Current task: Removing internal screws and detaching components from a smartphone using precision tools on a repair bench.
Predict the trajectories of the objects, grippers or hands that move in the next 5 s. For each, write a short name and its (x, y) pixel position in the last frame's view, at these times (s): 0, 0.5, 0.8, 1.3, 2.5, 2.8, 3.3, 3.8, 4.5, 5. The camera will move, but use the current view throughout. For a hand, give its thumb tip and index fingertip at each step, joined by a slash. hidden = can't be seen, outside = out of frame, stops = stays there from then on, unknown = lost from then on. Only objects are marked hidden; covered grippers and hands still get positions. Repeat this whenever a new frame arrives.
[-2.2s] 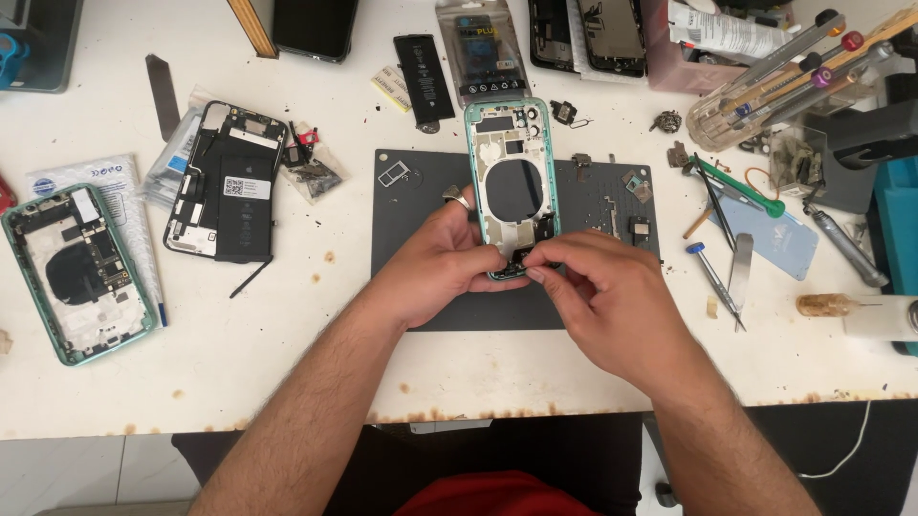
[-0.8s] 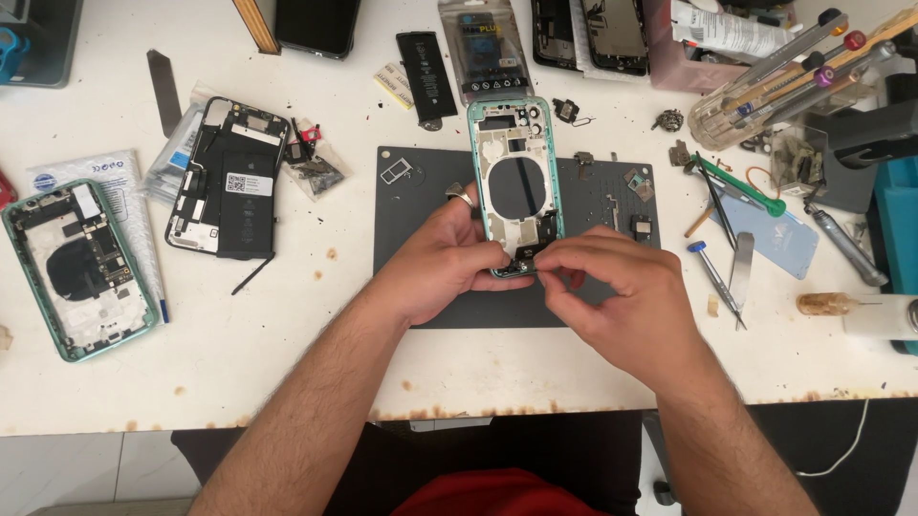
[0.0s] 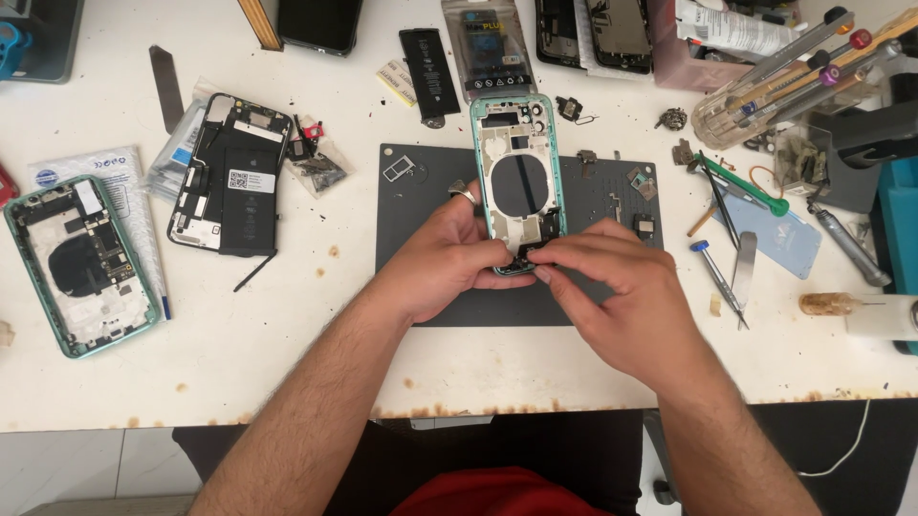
left hand: (507, 257)/(525, 184) (511, 254)/(527, 184) (511, 256)/(528, 188) (508, 256)/(526, 185) (516, 257)/(528, 188) (513, 269)/(529, 197) (529, 280)/(539, 191) (514, 260)/(530, 188) (509, 256)/(527, 181) (513, 271)/(530, 207)

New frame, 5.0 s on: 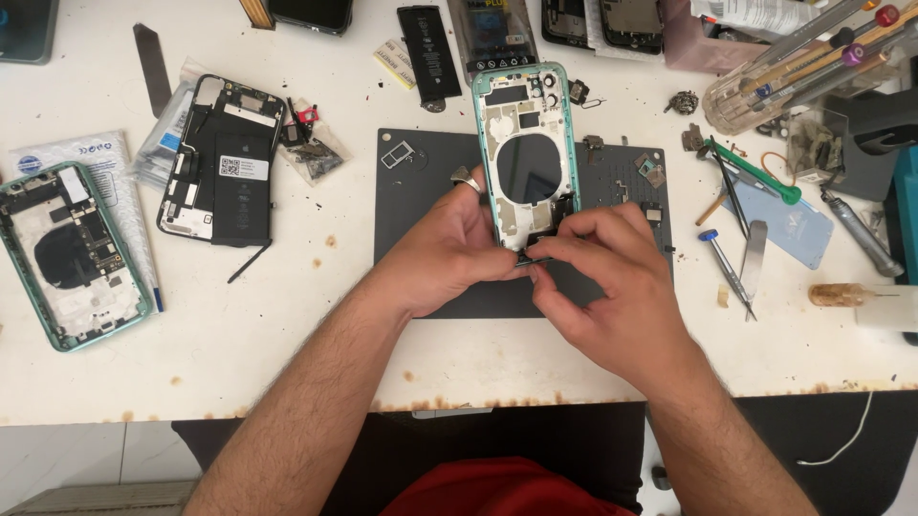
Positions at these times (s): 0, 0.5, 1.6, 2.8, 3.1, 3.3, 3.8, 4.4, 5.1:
left hand: (517, 262)/(536, 195) (521, 263)/(536, 163) (524, 255)/(544, 168) (508, 247)/(523, 159) (506, 244)/(518, 152) (509, 245)/(523, 148) (512, 249)/(528, 151) (518, 254)/(528, 153) (518, 242)/(520, 153)
right hand: (536, 266)/(531, 249) (533, 261)/(531, 249) (523, 256)/(535, 243) (519, 248)/(531, 250) (543, 242)/(539, 243) (586, 245)/(576, 241) (583, 249)/(579, 233) (562, 254)/(556, 250) (540, 259)/(533, 253)

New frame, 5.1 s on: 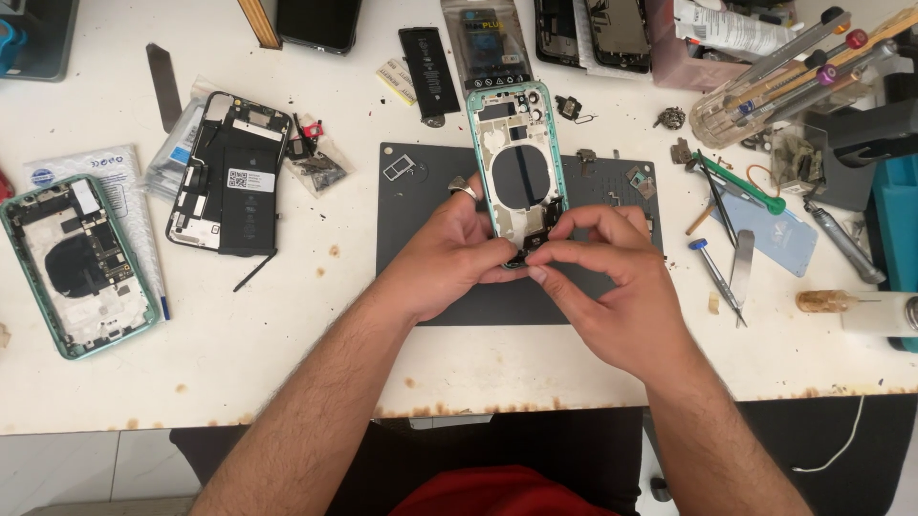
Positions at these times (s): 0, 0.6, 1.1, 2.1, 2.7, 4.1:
left hand: (516, 250)/(518, 165) (524, 248)/(522, 167) (516, 248)/(519, 166) (511, 253)/(515, 167) (523, 268)/(531, 177) (514, 261)/(531, 185)

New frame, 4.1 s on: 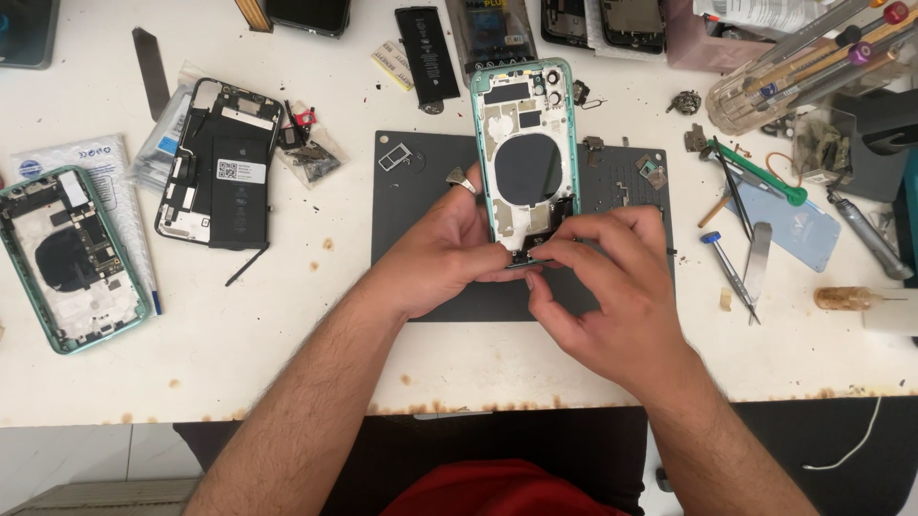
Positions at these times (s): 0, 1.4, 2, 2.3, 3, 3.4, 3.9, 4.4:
left hand: (512, 258)/(531, 177) (527, 269)/(537, 178) (523, 261)/(536, 165) stops
right hand: (531, 265)/(535, 254) (533, 265)/(530, 255) (525, 268)/(525, 257) (525, 271)/(528, 257) (527, 270)/(530, 265) (524, 278)/(527, 269) (524, 267)/(537, 256) (555, 283)/(592, 229)

